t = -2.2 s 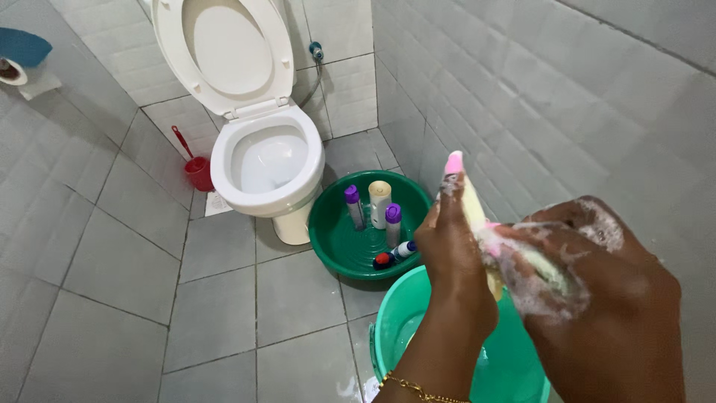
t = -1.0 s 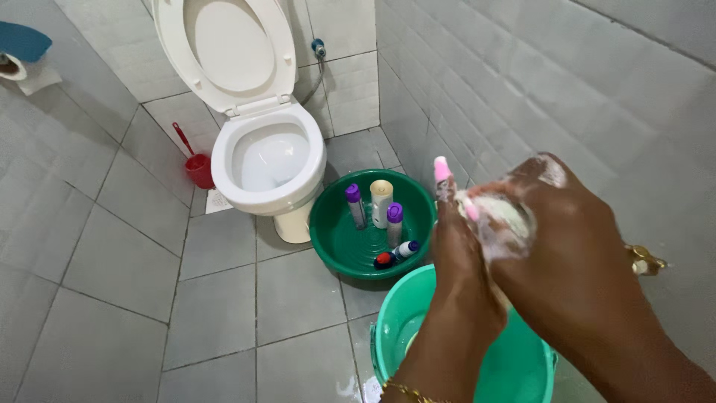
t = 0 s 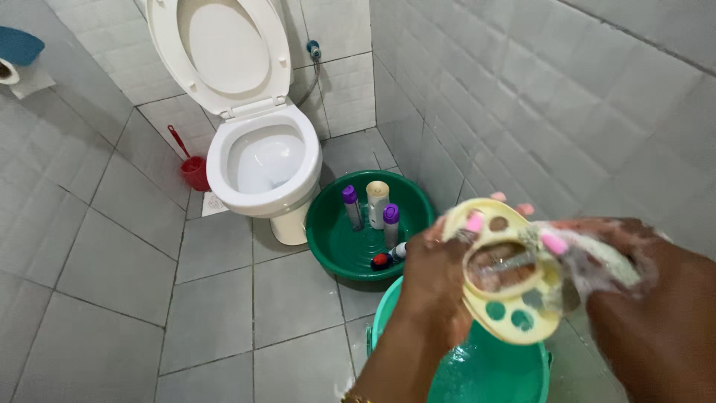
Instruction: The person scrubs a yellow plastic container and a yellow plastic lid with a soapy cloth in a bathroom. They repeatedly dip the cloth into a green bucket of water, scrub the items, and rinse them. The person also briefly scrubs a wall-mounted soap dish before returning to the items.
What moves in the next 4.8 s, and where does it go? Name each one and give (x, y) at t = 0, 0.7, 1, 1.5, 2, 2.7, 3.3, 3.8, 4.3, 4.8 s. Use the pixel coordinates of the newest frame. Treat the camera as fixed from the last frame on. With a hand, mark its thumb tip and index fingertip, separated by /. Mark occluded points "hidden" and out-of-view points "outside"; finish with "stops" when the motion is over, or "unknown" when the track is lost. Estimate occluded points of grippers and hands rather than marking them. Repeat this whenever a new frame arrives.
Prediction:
yellow oval plastic lid with holes: (502, 269) (522, 296) (495, 267) (497, 280) (482, 259) (507, 261) (494, 244) (534, 245) (529, 260) (533, 261)
soapy pale green cloth: (582, 260) (524, 227) (514, 228) (506, 235) (519, 235) (510, 261) (506, 255) (551, 248) (525, 234) (558, 225)
left hand: (474, 218)/(497, 202) (497, 236)/(515, 235) (465, 205)/(488, 194) (444, 195)/(497, 197) (417, 209)/(482, 207) (470, 198)/(506, 200) (453, 180)/(508, 183) (527, 182)/(514, 177) (477, 168)/(537, 180) (485, 185)/(523, 221)
right hand: (588, 276)/(563, 232) (523, 237)/(507, 207) (517, 237)/(509, 203) (505, 259)/(485, 228) (533, 249)/(516, 226) (526, 277)/(515, 260) (521, 290)/(511, 270) (563, 243)/(547, 215) (548, 243)/(522, 208) (566, 253)/(565, 211)

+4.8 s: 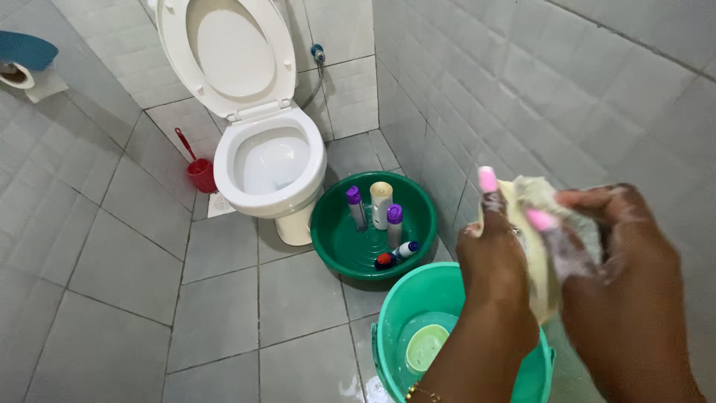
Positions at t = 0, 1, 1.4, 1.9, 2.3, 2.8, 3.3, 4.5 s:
yellow oval plastic lid with holes: (530, 255) (513, 232) (488, 257) (489, 260) (493, 253) (497, 227) (502, 236) (511, 257)
soapy pale green cloth: (554, 218) (539, 268) (509, 246) (510, 253) (523, 279) (511, 261) (524, 189) (510, 202)
left hand: (483, 181)/(520, 217) (507, 182)/(517, 171) (480, 193)/(498, 206) (486, 195)/(503, 212) (490, 188)/(509, 212) (436, 193)/(520, 198) (447, 186)/(512, 176) (523, 244)/(540, 237)
right hand: (562, 246)/(561, 204) (552, 290)/(511, 244) (544, 301)/(498, 262) (531, 305)/(496, 266) (518, 272)/(495, 261) (503, 261)/(498, 230) (536, 185)/(534, 156) (525, 213)/(497, 169)

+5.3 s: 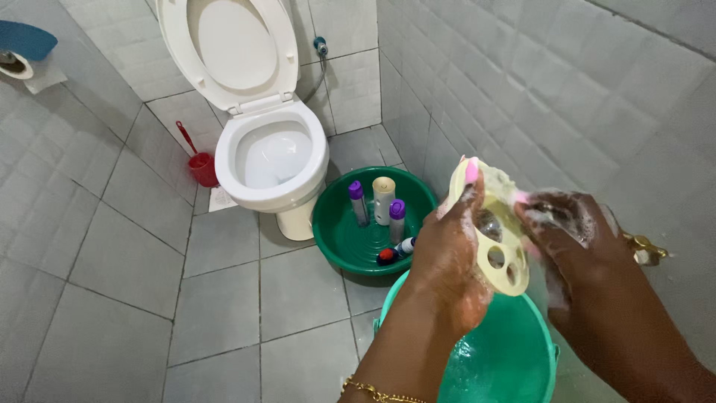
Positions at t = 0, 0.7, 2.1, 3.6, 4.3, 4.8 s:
yellow oval plastic lid with holes: (492, 227) (506, 243) (483, 245) (504, 241) (512, 254) (472, 232)
soapy pale green cloth: (526, 210) (534, 258) (537, 238) (551, 224) (533, 210) (555, 238)
left hand: (469, 174)/(502, 182) (495, 194)/(501, 163) (449, 185)/(473, 211) (457, 170)/(474, 210) (472, 191)/(487, 232) (395, 203)/(438, 213)
right hand: (545, 270)/(523, 218) (553, 236)/(537, 237) (524, 256)/(539, 221) (546, 223)/(545, 200) (536, 211)/(529, 186) (547, 226)/(541, 220)

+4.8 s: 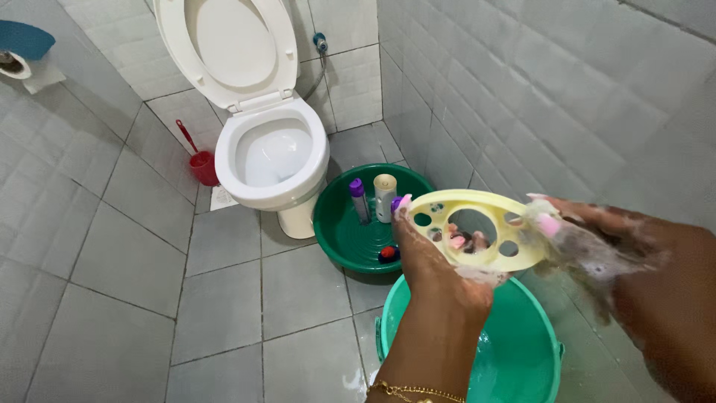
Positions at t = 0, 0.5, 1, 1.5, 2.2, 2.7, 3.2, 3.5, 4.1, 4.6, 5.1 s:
yellow oval plastic lid with holes: (474, 231) (487, 219) (531, 252) (500, 241) (529, 276) (516, 257) (498, 251) (504, 246) (521, 225) (521, 235) (506, 233)
soapy pale green cloth: (559, 237) (567, 188) (536, 188) (553, 231) (536, 229) (531, 218) (507, 248) (512, 216) (562, 188) (556, 246) (544, 243)
left hand: (396, 201)/(440, 211) (426, 216)/(464, 212) (482, 195)/(506, 227) (442, 196)/(475, 212) (475, 187)/(511, 193) (437, 198)/(510, 196) (460, 205)/(515, 209) (496, 182)/(536, 196) (492, 188)/(490, 184) (487, 165)/(507, 163) (441, 182)/(500, 172)
right hand: (551, 224)/(544, 218) (540, 197)/(541, 174) (527, 194)/(523, 172) (567, 222)/(541, 201) (528, 231)/(514, 204) (542, 238)/(520, 214) (513, 270)/(507, 239) (547, 231)/(532, 211) (605, 213)/(574, 178) (548, 250)/(517, 220) (565, 292)/(524, 259)

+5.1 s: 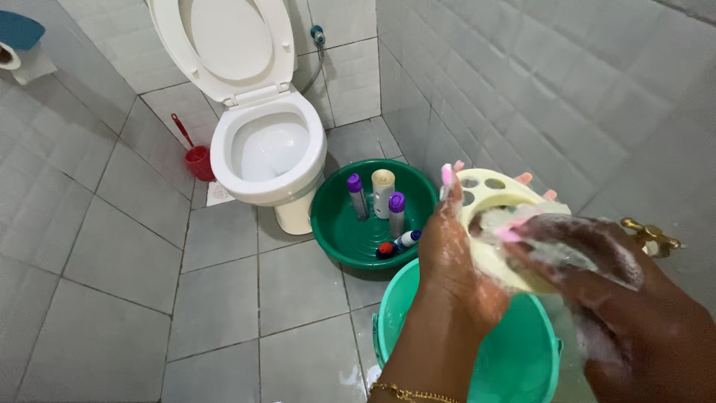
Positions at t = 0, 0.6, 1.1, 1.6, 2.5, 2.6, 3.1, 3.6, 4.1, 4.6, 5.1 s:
yellow oval plastic lid with holes: (503, 227) (505, 260) (521, 252) (482, 235) (510, 257) (512, 269) (491, 246) (519, 257) (486, 222) (497, 227) (510, 234)
soapy pale green cloth: (543, 237) (520, 240) (523, 210) (550, 282) (543, 264) (527, 230) (564, 273) (541, 224) (539, 252) (574, 275) (538, 248)
left hand: (437, 177)/(497, 166) (440, 160)/(517, 165) (473, 176)/(533, 188) (443, 172)/(456, 203) (462, 169)/(500, 201) (472, 168)/(506, 202) (473, 216)/(506, 218) (476, 192)/(532, 239) (434, 202)/(514, 199) (451, 188)/(498, 182) (468, 177)/(504, 199)
right hand: (564, 287)/(521, 254) (537, 248)/(497, 194) (545, 215)/(513, 179) (537, 281)/(532, 249) (527, 250)/(531, 226) (517, 230)/(516, 206) (541, 273)/(543, 226) (547, 235)/(530, 183) (522, 247)/(526, 189) (588, 244)/(578, 214) (549, 262)/(545, 226)

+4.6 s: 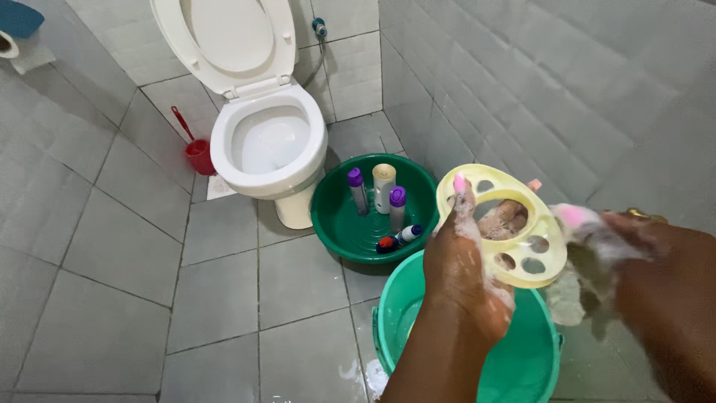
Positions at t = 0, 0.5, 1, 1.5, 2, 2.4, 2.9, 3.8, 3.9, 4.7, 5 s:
yellow oval plastic lid with holes: (500, 224) (513, 231) (508, 241) (508, 240) (512, 259) (466, 222) (497, 231) (515, 260) (509, 263) (491, 242) (478, 245)
soapy pale green cloth: (576, 274) (541, 246) (526, 240) (561, 250) (534, 228) (513, 258) (578, 242) (545, 273) (536, 270) (517, 239) (494, 263)
left hand: (454, 185)/(501, 179) (471, 173)/(507, 197) (482, 174)/(519, 195) (470, 173)/(518, 176) (479, 186)/(526, 204) (448, 181)/(492, 187) (477, 190)/(477, 197) (504, 198)/(522, 206) (486, 199)/(517, 215) (446, 198)/(494, 202) (440, 202)/(486, 210)
right hand: (591, 242)/(581, 213) (551, 260)/(548, 223) (563, 270)/(511, 252) (564, 245)/(544, 219) (542, 229)/(528, 198) (525, 283)/(518, 242) (554, 226)/(544, 203) (552, 284)/(541, 254) (560, 281)/(545, 248) (554, 263)/(515, 221) (526, 295)/(495, 255)

